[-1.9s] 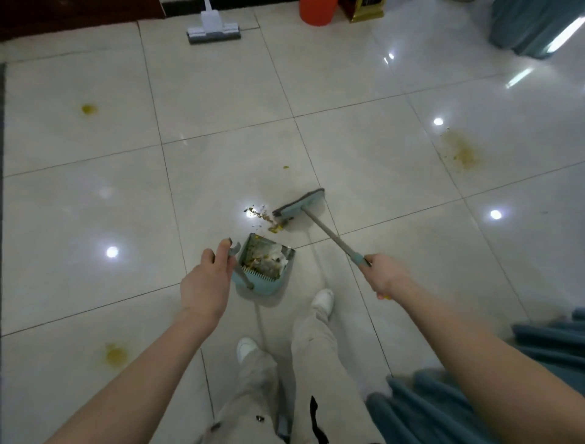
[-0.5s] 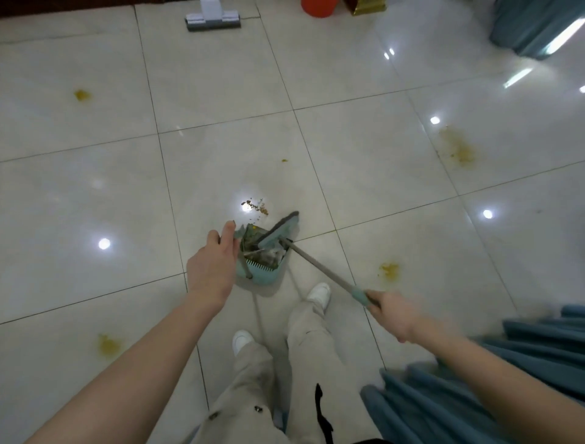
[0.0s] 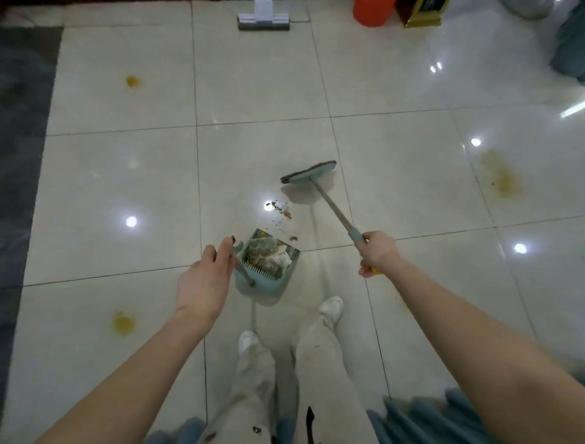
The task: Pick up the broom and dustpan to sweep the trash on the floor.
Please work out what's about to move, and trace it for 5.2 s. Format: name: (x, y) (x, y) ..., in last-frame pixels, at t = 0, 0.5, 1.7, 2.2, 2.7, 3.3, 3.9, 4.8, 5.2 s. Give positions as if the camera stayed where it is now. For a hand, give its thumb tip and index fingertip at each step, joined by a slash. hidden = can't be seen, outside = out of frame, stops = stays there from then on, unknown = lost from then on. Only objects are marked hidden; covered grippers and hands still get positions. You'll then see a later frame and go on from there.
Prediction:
teal broom: (325, 197) (311, 212) (321, 246) (303, 272) (321, 234) (310, 281) (354, 281) (347, 268) (331, 305)
teal long-handled dustpan: (266, 264) (264, 251) (255, 282) (251, 294) (269, 289) (259, 307) (281, 330) stops
pile of food scraps and paper trash: (270, 257) (266, 244) (257, 275) (253, 285) (270, 281) (262, 301) (284, 325) stops
clear plastic wrapper: (262, 246) (258, 236) (247, 267) (244, 277) (259, 272) (250, 295) (270, 313) stops
left hand: (231, 258)/(224, 243) (228, 240)/(220, 225) (228, 272)/(223, 257) (227, 276)/(222, 261) (242, 278)/(235, 262) (227, 291)/(221, 277) (252, 323)/(247, 302) (252, 321)/(244, 302) (253, 316)/(245, 299)
right hand: (357, 240)/(358, 249) (339, 270)/(332, 265) (362, 316)/(357, 312) (387, 338)/(383, 331) (362, 284)/(356, 286) (393, 336)/(387, 333) (397, 342)/(393, 342) (391, 321)/(386, 322) (393, 373)/(385, 363)

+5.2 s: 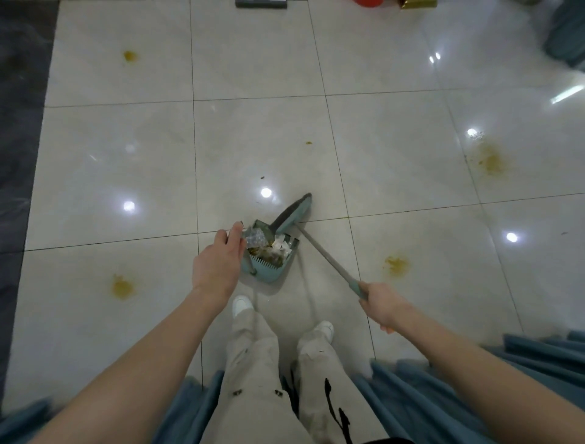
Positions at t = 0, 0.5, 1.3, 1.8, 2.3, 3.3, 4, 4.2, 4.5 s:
teal broom: (314, 243) (322, 219) (318, 228) (298, 171) (304, 120) (303, 120) (345, 103) (335, 111) (309, 136)
teal long-handled dustpan: (268, 255) (267, 259) (255, 258) (227, 217) (246, 147) (249, 159) (266, 122) (265, 123) (259, 141)
pile of food scraps and paper trash: (271, 251) (271, 253) (259, 253) (230, 212) (248, 143) (250, 155) (267, 119) (266, 121) (260, 138)
clear plastic wrapper: (255, 238) (253, 240) (240, 238) (214, 199) (233, 131) (235, 139) (255, 102) (252, 102) (245, 122)
left hand: (241, 239)/(234, 227) (239, 244)/(233, 230) (227, 239)/(220, 225) (193, 195)/(186, 184) (214, 138)/(206, 129) (214, 136)/(207, 128) (227, 112)/(220, 110) (229, 116)/(222, 112) (227, 136)/(222, 127)
right hand: (366, 297)/(361, 292) (378, 275)/(375, 275) (385, 275)/(380, 271) (342, 216)/(339, 218) (338, 156)/(337, 164) (353, 154)/(348, 162) (358, 134)/(357, 138) (353, 150)/(351, 151) (348, 169)/(344, 175)

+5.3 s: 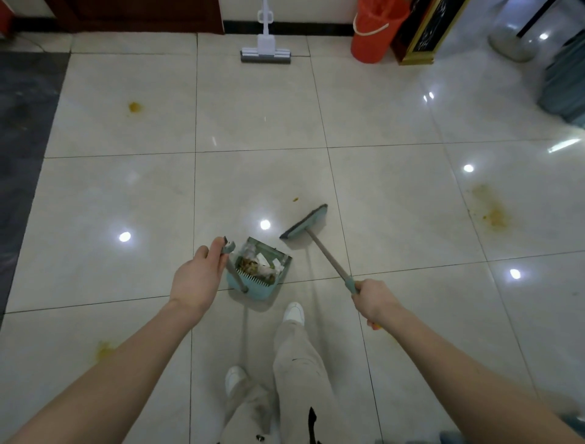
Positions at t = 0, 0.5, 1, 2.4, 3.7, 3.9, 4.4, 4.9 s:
teal broom: (320, 244) (317, 260) (351, 178) (356, 184) (304, 162) (300, 177) (299, 176) (295, 173)
teal long-handled dustpan: (258, 272) (258, 277) (279, 229) (309, 191) (267, 185) (266, 184) (260, 189) (261, 186)
pile of food scraps and paper trash: (260, 268) (260, 272) (280, 225) (312, 187) (268, 182) (267, 181) stops
clear plastic wrapper: (243, 250) (248, 251) (256, 223) (273, 178) (273, 178) (273, 182) (263, 186) (259, 191)
left hand: (224, 255)/(217, 244) (226, 254)/(220, 242) (240, 209)/(232, 199) (285, 175)/(277, 161) (244, 182)/(236, 171) (238, 174)/(230, 164) (231, 177)/(224, 167) (229, 174)/(222, 164)
right hand: (361, 294)/(355, 297) (386, 296)/(383, 301) (380, 214)/(380, 225) (401, 227)/(400, 239) (331, 188)/(330, 194) (340, 209)/(338, 215) (357, 205)/(353, 207) (334, 210)/(332, 214)

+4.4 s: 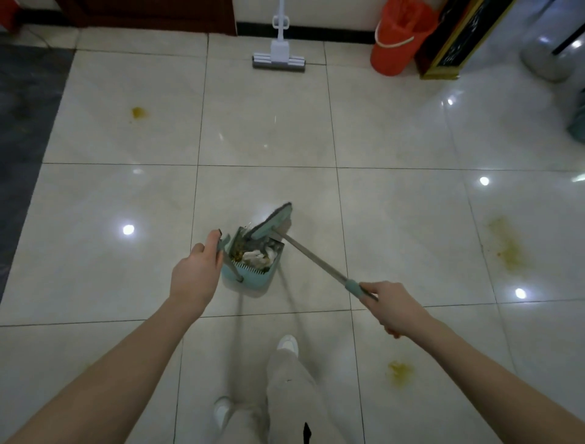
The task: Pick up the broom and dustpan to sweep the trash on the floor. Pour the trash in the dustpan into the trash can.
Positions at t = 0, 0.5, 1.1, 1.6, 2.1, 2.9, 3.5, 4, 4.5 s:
teal broom: (298, 246) (295, 236) (334, 211) (406, 98) outside outside outside outside outside
teal long-handled dustpan: (252, 263) (254, 258) (275, 227) (330, 86) outside outside outside outside outside
pile of food scraps and paper trash: (255, 257) (256, 255) (278, 225) (333, 86) outside outside outside outside outside
clear plastic wrapper: (260, 240) (257, 239) (268, 223) (318, 102) outside outside outside outside outside
left hand: (220, 251)/(214, 236) (218, 247)/(212, 232) (225, 216)/(216, 202) (297, 54)/(290, 35) outside outside outside outside outside
right hand: (361, 293)/(356, 289) (335, 286)/(333, 287) (398, 264)/(395, 262) (463, 156)/(460, 158) (518, 14)/(514, 22) outside outside outside outside

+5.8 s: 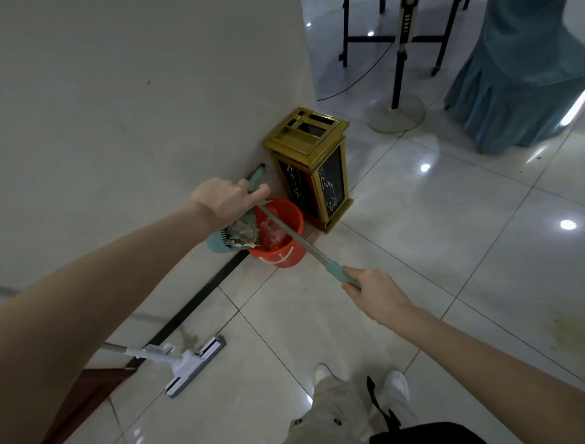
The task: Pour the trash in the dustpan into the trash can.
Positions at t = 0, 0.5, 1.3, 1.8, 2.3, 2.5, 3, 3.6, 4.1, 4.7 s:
teal broom: (285, 228) (291, 228) (289, 246) (303, 256) (284, 254) (293, 253) (285, 259) (291, 259) (302, 252) (302, 257)
teal long-handled dustpan: (232, 234) (231, 238) (237, 244) (239, 246) (237, 245) (238, 245) (241, 244) (248, 247) (241, 245) (241, 245)
pile of food scraps and paper trash: (240, 235) (240, 240) (246, 249) hidden hidden hidden hidden hidden hidden hidden
left hand: (240, 197)/(263, 181) (250, 195)/(272, 179) (250, 210)/(273, 194) (248, 218)/(273, 204) (250, 211)/(273, 199) (249, 210)/(274, 200) (254, 215)/(277, 206) (257, 218)/(279, 207) (236, 216)/(264, 210) (234, 213)/(259, 207)
right hand: (345, 280)/(339, 266) (349, 283)/(342, 268) (358, 306)/(351, 292) (367, 305)/(362, 290) (341, 308)/(336, 296) (352, 308)/(346, 290) (334, 319)/(330, 305) (349, 313)/(343, 303) (365, 307)/(359, 294) (367, 310)/(361, 293)

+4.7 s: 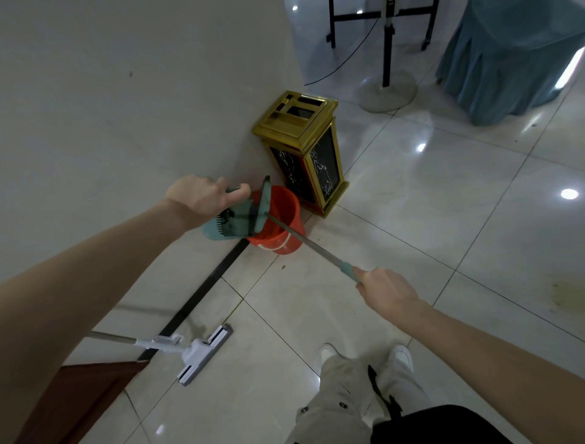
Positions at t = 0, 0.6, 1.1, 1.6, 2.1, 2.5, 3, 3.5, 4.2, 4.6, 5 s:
teal broom: (293, 233) (307, 219) (331, 247) (262, 280) (247, 281) (258, 304) (280, 260) (270, 323) (246, 306) (266, 330) (272, 296)
teal long-handled dustpan: (230, 222) (219, 249) (217, 319) (211, 333) (211, 316) (214, 325) (224, 331) (224, 341) (215, 352) (212, 357) (219, 360)
left hand: (221, 191)/(246, 184) (143, 220)/(132, 203) (148, 294)/(141, 279) (171, 322)/(165, 311) (184, 317)/(178, 308) (187, 321)/(181, 314) (198, 341)/(192, 331) (199, 346)/(193, 337) (192, 360)/(185, 351) (191, 359)/(186, 351) (197, 366)/(194, 355)
right hand: (359, 279)/(354, 264) (402, 265)/(394, 252) (444, 294)/(439, 280) (295, 318)/(303, 321) (259, 325)/(264, 324) (298, 342)/(305, 351) (305, 287)/(305, 294) (309, 373)/(312, 381) (281, 347)/(283, 354) (320, 368)/(327, 372) (307, 329)/(313, 344)

